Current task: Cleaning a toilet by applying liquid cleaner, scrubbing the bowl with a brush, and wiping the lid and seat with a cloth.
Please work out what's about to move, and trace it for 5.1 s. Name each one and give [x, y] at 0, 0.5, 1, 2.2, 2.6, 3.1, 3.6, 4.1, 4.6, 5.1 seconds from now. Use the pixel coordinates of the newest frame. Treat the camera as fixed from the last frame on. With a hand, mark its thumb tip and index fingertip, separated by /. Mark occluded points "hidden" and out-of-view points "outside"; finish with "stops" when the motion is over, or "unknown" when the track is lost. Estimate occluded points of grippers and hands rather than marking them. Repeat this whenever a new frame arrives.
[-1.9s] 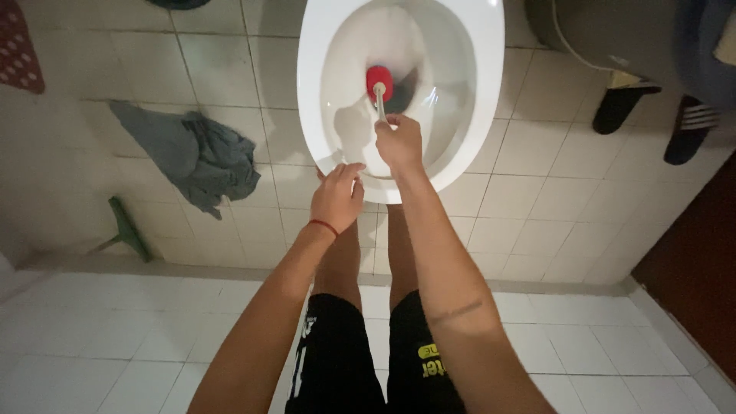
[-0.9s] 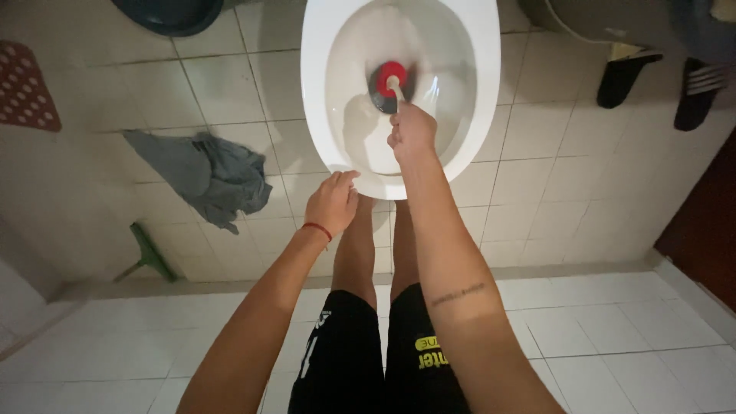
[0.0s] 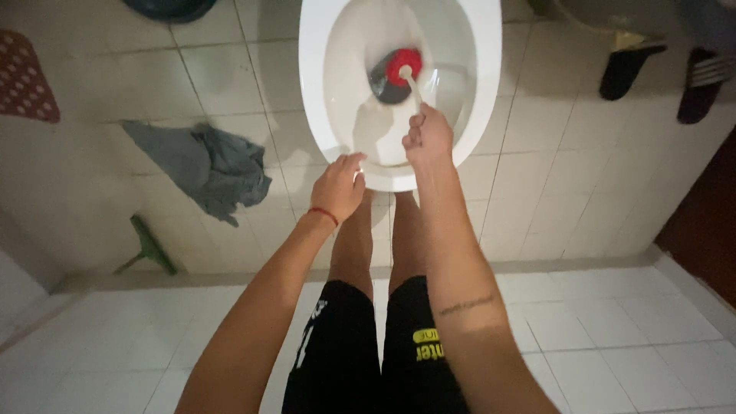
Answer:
red toilet brush with white handle: [408, 77] [410, 70] [410, 93] [411, 104] [383, 94] [423, 72] [394, 97] [414, 87] [385, 98] [366, 101]
left hand: [360, 175]/[365, 160] [356, 178]/[360, 163] [357, 179]/[360, 164] [365, 203]/[368, 188] [361, 208]/[365, 191] [360, 203]/[363, 186] [358, 204]/[360, 188] [392, 188]/[390, 173] [383, 147]/[375, 133] [339, 149]/[345, 119]
right hand: [425, 105]/[419, 114] [429, 106]/[424, 113] [421, 144]/[422, 140] [448, 150]/[442, 133] [399, 131]/[402, 127] [475, 129]/[466, 117] [426, 109]/[424, 106] [448, 134]/[443, 116] [431, 197]/[430, 182] [458, 210]/[451, 195]

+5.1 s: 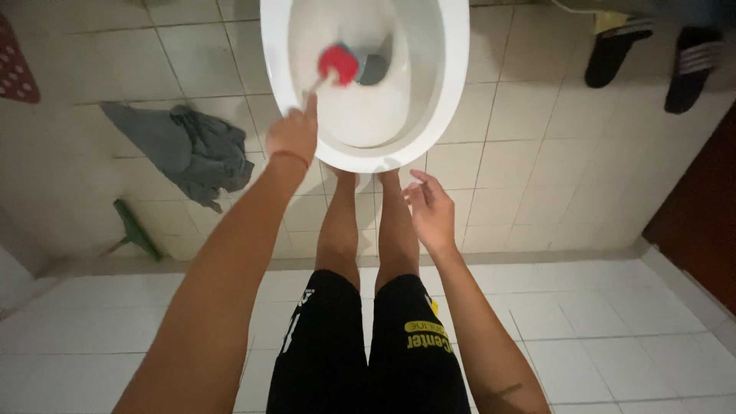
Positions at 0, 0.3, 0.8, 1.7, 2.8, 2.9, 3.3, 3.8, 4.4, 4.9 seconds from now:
red toilet brush with white handle: [330, 76] [329, 86] [345, 108] [344, 80] [370, 138] [370, 138] [389, 77] [388, 119] [408, 88] [405, 44]
left hand: [303, 125]/[310, 95] [302, 141]/[308, 109] [317, 151]/[327, 126] [329, 134]/[333, 106] [349, 192]/[354, 159] [349, 195]/[354, 162] [369, 143]/[373, 109] [346, 162]/[366, 133] [377, 148]/[386, 116] [380, 119]/[383, 88]
right hand: [416, 187]/[410, 172] [430, 179]/[430, 163] [423, 177]/[422, 162] [416, 149]/[417, 129] [432, 161]/[431, 143] [431, 161]/[432, 144] [438, 154]/[437, 137] [442, 166]/[441, 151] [441, 164]/[439, 148] [419, 146]/[415, 131]

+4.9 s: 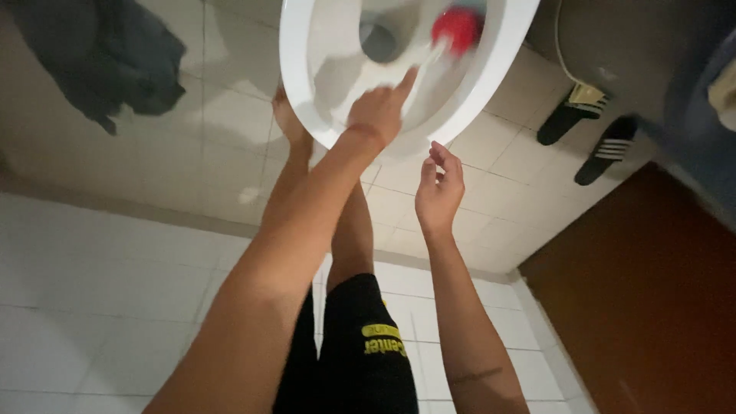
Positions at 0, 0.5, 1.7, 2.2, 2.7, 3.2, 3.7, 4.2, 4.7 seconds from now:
red toilet brush with white handle: [443, 46] [408, 103] outside [442, 2] outside outside [475, 58] [346, 28] [361, 7]
left hand: [387, 111]/[401, 79] [345, 137]/[355, 113] [342, 116]/[351, 105] [326, 131]/[338, 126] [327, 139]/[333, 131] [331, 145]/[337, 136] [326, 152]/[333, 142] [315, 160]/[321, 150] [316, 164]/[321, 158]
right hand: [432, 161]/[433, 144] [395, 148]/[386, 150] [430, 79]/[437, 65] [412, 76]/[420, 61] [413, 95]/[422, 73] [407, 92]/[409, 54] [457, 131]/[459, 116] [333, 130]/[339, 97] [372, 107]/[368, 81]

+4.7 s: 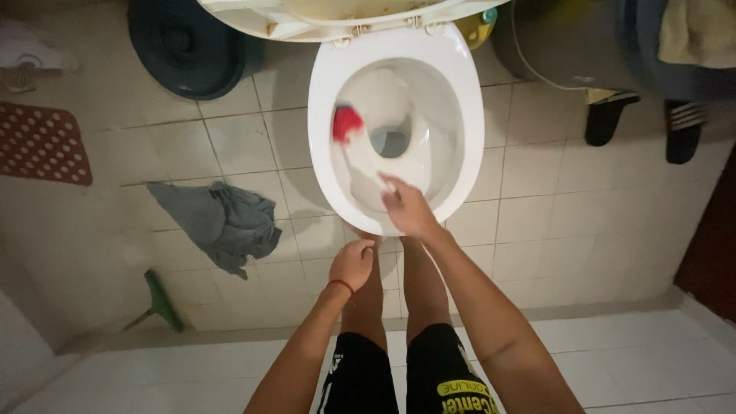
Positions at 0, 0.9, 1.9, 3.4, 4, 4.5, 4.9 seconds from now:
red toilet brush with white handle: [354, 137] [364, 126] [395, 111] [379, 115] [402, 120] [383, 122] [372, 190]
left hand: [368, 249]/[373, 243] [363, 229]/[373, 227] [350, 232]/[360, 234] [349, 240]/[358, 239] [347, 241]/[356, 239] [354, 231]/[363, 230] [400, 209]/[391, 210]
right hand: [387, 193]/[379, 176] [385, 183]/[381, 166] [402, 168]/[405, 155] [401, 172]/[398, 149] [438, 158]/[430, 147] [397, 162]/[398, 148] [387, 238]/[387, 218]

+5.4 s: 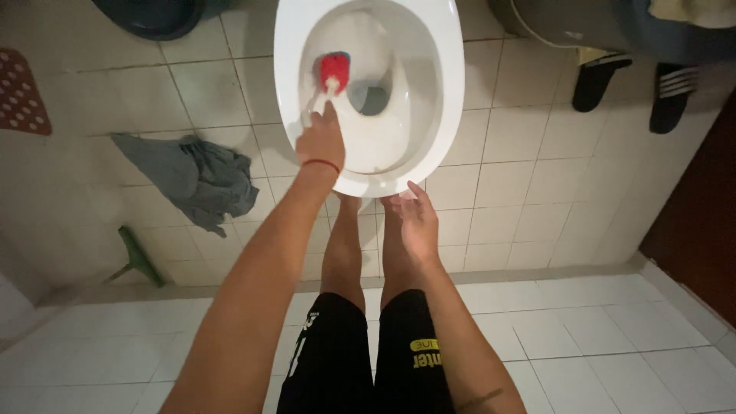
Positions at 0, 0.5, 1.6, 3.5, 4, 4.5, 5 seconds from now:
red toilet brush with white handle: [332, 85] [377, 170] [376, 99] outside outside outside outside
left hand: [330, 135]/[327, 105] [366, 205]/[369, 184] [377, 139]/[377, 118] outside outside outside outside
right hand: [410, 199]/[410, 183] [434, 204]/[431, 192] [436, 216]/[430, 204] [276, 233]/[274, 219] [267, 227]/[266, 213] [261, 221]/[260, 213] [294, 142]/[282, 153]

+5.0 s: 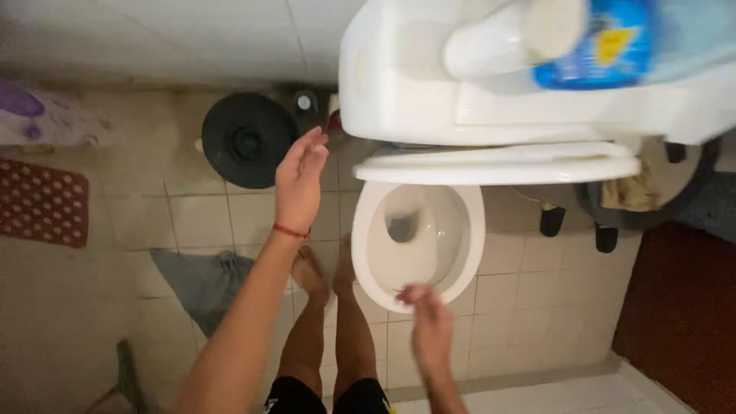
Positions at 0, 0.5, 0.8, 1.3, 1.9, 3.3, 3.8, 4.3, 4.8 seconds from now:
white toilet lid and seat: [497, 164] [485, 151] [487, 151] [487, 149] [488, 156] [470, 245] [427, 235] [406, 216] [391, 220]
left hand: [319, 144]/[318, 127] [408, 86]/[364, 49] [414, 81]/[379, 71] [415, 79]/[398, 76] [406, 89]/[378, 78] [495, 335]/[500, 307] [408, 324]/[415, 309] [366, 268]/[336, 248] [368, 269]/[336, 251]
right hand: [421, 290]/[402, 294] [608, 150]/[561, 187] [623, 147]/[554, 179] [611, 149]/[542, 178] [610, 164]/[546, 194] [560, 330]/[518, 314] [469, 336]/[460, 337] [423, 313]/[422, 314] [510, 267]/[512, 269]

